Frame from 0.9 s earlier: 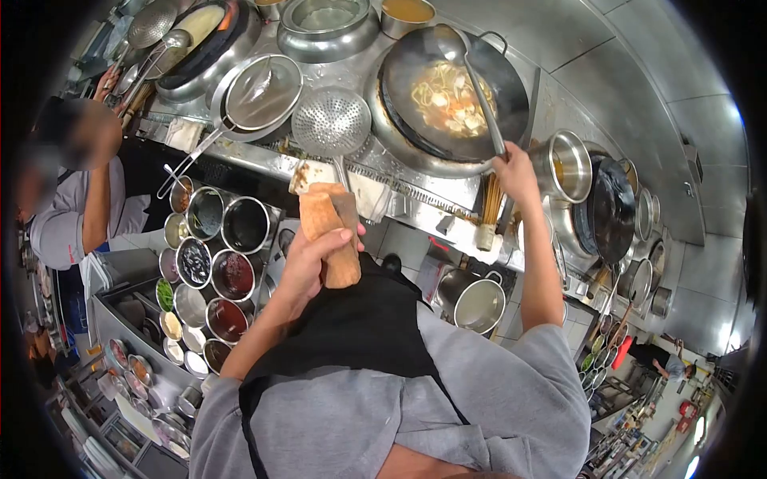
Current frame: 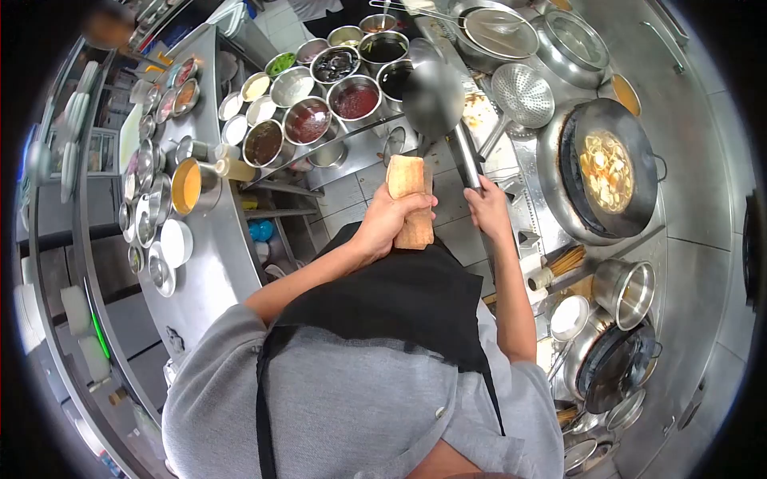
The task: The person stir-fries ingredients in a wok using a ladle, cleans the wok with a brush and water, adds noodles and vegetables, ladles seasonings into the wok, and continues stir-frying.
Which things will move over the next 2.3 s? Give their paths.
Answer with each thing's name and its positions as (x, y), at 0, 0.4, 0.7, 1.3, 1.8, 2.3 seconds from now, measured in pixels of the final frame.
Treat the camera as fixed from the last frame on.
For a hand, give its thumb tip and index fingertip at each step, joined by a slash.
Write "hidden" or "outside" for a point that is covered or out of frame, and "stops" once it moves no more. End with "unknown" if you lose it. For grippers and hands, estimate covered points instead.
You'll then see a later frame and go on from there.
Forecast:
long-handled steel ladle: (455, 129) (433, 122) (444, 114) (634, 244) (633, 211) (608, 173)
folded orange cloth: (410, 201) (401, 211) (432, 222) (521, 223) (590, 180) (584, 182)
left hand: (430, 197)/(428, 187) (418, 207)/(417, 194) (449, 223)/(451, 204) (533, 236)/(540, 215) (577, 177)/(592, 164) (573, 175)/(588, 173)
right hand: (468, 192)/(469, 181) (450, 183)/(446, 179) (462, 185)/(460, 179) (590, 272)/(596, 270) (594, 241)/(601, 242) (578, 248)/(582, 245)

